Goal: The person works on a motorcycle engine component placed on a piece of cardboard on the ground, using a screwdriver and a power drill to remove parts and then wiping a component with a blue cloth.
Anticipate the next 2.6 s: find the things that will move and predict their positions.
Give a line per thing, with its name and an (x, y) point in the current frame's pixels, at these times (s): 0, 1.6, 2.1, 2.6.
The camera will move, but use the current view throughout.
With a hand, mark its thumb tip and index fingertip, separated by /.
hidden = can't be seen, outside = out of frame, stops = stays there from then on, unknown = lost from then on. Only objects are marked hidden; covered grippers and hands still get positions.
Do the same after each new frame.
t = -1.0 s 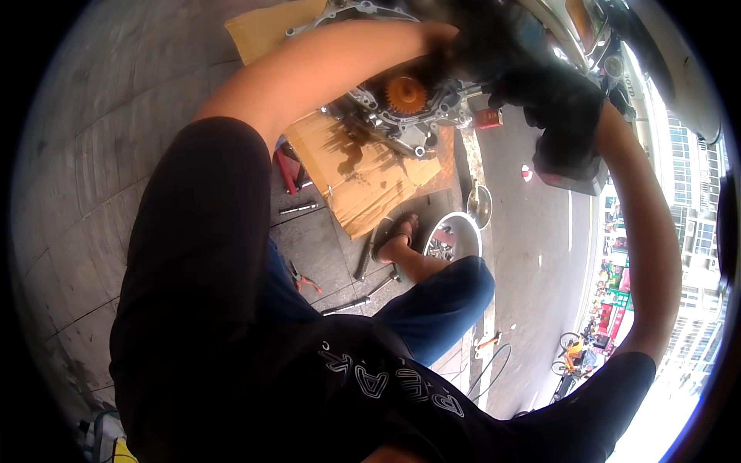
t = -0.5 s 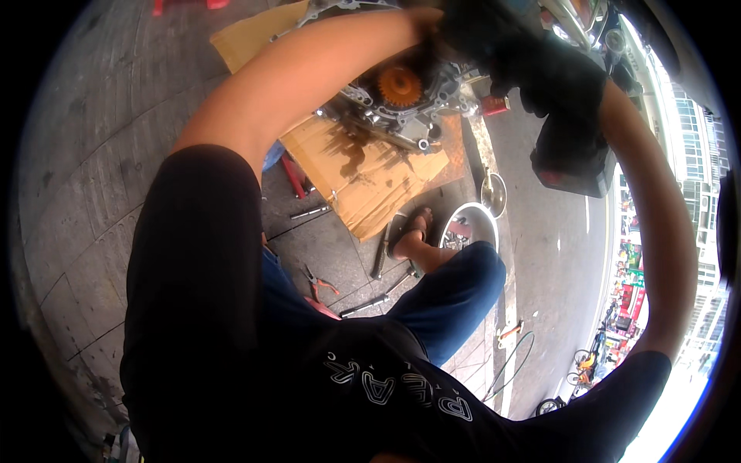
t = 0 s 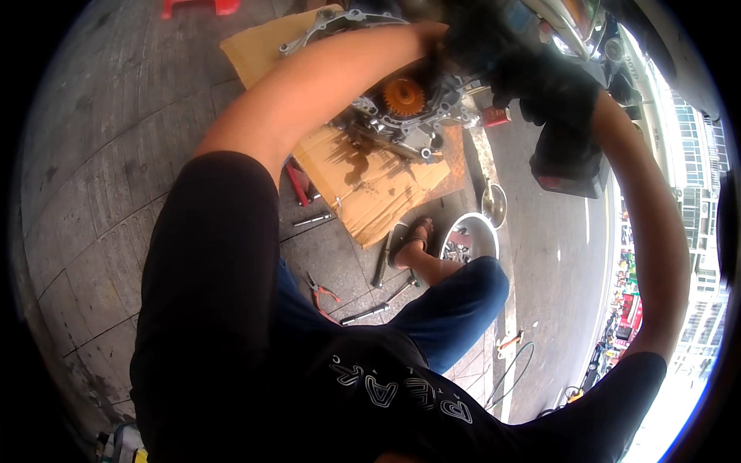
black cordless power drill: (552, 109) (558, 132) hidden hidden
left hand: (505, 75)/(507, 69) (460, 78)/(461, 68) unknown

